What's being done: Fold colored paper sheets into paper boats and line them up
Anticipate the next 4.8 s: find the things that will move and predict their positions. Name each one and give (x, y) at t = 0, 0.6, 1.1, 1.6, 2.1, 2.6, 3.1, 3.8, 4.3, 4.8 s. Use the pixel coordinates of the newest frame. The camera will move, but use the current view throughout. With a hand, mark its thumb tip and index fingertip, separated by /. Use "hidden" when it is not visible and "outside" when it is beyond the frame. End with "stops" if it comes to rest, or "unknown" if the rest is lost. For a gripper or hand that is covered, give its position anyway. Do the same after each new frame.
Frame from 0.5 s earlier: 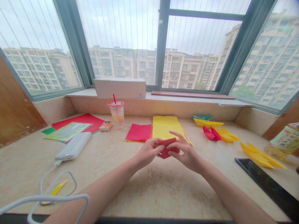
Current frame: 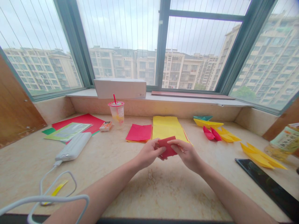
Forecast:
red origami paper boat: (167, 147) (167, 146) (169, 150) (165, 153) (165, 151) (170, 143) (167, 139) (165, 141) stops
left hand: (169, 148)/(169, 146) (169, 149)/(168, 145) (169, 148)/(169, 150) (170, 155)/(168, 146) (165, 142)/(164, 144) (168, 148)/(164, 136) (167, 143)/(167, 147) (167, 144)/(168, 145) (169, 147)/(169, 148) (170, 148)/(170, 150)
right hand: (172, 147)/(169, 144) (170, 149)/(169, 137) (175, 143)/(172, 136) (173, 146)/(171, 141) (174, 145)/(169, 139) (179, 139)/(175, 133) (175, 142)/(174, 134) (172, 150)/(165, 148) (172, 147)/(176, 132) (172, 148)/(175, 130)

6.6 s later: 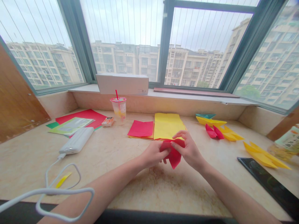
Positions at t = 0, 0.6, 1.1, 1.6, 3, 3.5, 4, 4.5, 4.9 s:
red origami paper boat: (172, 152) (166, 143) (167, 142) (170, 140) (168, 141) (167, 144) (165, 147) (168, 139) (170, 142)
left hand: (171, 151)/(172, 155) (171, 142)/(171, 147) (171, 141)/(168, 141) (170, 141)/(169, 136) (162, 140)/(164, 133) (163, 136)/(162, 136) (160, 130)/(159, 133) (154, 128)/(159, 129) (164, 134)/(164, 133)
right hand: (173, 142)/(176, 136) (172, 145)/(165, 137) (171, 146)/(167, 138) (174, 142)/(170, 136) (175, 142)/(170, 136) (173, 144)/(168, 139) (171, 147)/(165, 142) (174, 141)/(170, 136) (174, 143)/(170, 138)

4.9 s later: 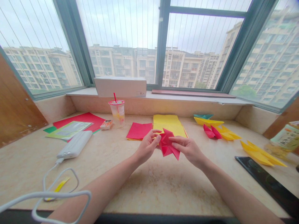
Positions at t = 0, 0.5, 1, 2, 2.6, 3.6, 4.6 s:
red origami paper boat: (168, 144) (166, 145) (164, 153) (171, 147) (171, 149) (168, 148) (164, 136)
left hand: (162, 135)/(162, 135) (160, 144)/(163, 141) (162, 142)/(159, 139) (152, 132)/(162, 129) (169, 144)/(166, 134) (166, 145)/(171, 137) (159, 138)/(160, 126)
right hand: (172, 144)/(168, 139) (172, 144)/(168, 141) (171, 152)/(162, 147) (173, 149)/(165, 148) (172, 150)/(166, 151) (175, 150)/(170, 155) (172, 142)/(174, 142)

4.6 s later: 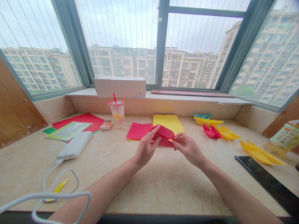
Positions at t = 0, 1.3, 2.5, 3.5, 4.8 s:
red origami paper boat: (164, 136) (167, 141) (167, 141) (166, 146) (166, 142)
left hand: (159, 138)/(159, 126) (163, 138)/(161, 136) (161, 138)/(158, 142) (170, 147)/(170, 153) (162, 137)/(162, 141)
right hand: (172, 142)/(174, 142) (174, 140)/(172, 132) (173, 139)/(171, 138) (169, 144)/(168, 143) (173, 141)/(173, 140)

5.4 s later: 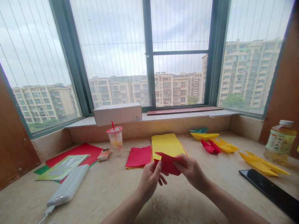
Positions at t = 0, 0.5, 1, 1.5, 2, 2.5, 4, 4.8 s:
red origami paper boat: (169, 164) (167, 161) (165, 162) (165, 161) (167, 164) (167, 163) (169, 170) (169, 173)
left hand: (164, 161)/(165, 169) (162, 160)/(166, 169) (160, 158)/(165, 169) (160, 159)/(166, 166) (166, 164)/(170, 170) (168, 166)/(169, 164) (166, 170)/(167, 171) (167, 171)/(168, 176)
right hand: (174, 162)/(173, 164) (175, 161)/(173, 161) (175, 164)/(171, 162) (178, 166)/(168, 163) (175, 164)/(172, 163) (175, 165)/(171, 160) (173, 169)/(174, 174) (172, 172)/(173, 176)

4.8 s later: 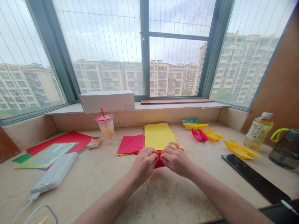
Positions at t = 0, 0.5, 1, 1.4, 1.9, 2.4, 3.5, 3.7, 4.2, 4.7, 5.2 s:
red origami paper boat: (159, 159) (159, 160) (161, 159) (161, 160) (169, 144) (196, 146) (205, 143) (207, 141) (212, 143) (210, 143) (218, 147)
left hand: (157, 158)/(158, 162) (159, 159)/(160, 162) (159, 158)/(160, 161) (159, 159)/(160, 162) (157, 157)/(160, 155) (159, 158)/(160, 160) (159, 159)/(161, 161) (159, 159)/(161, 161) (159, 159)/(161, 161) (159, 160)/(162, 162) (160, 161)/(161, 164)
right hand: (162, 158)/(163, 162) (162, 159)/(163, 163) (162, 158)/(163, 161) (161, 159)/(163, 162) (176, 144)/(177, 146) (198, 144)/(198, 146) (213, 142)/(211, 142) (215, 142)/(213, 141) (219, 142)/(217, 141) (217, 142)/(214, 142) (175, 145)/(174, 143)

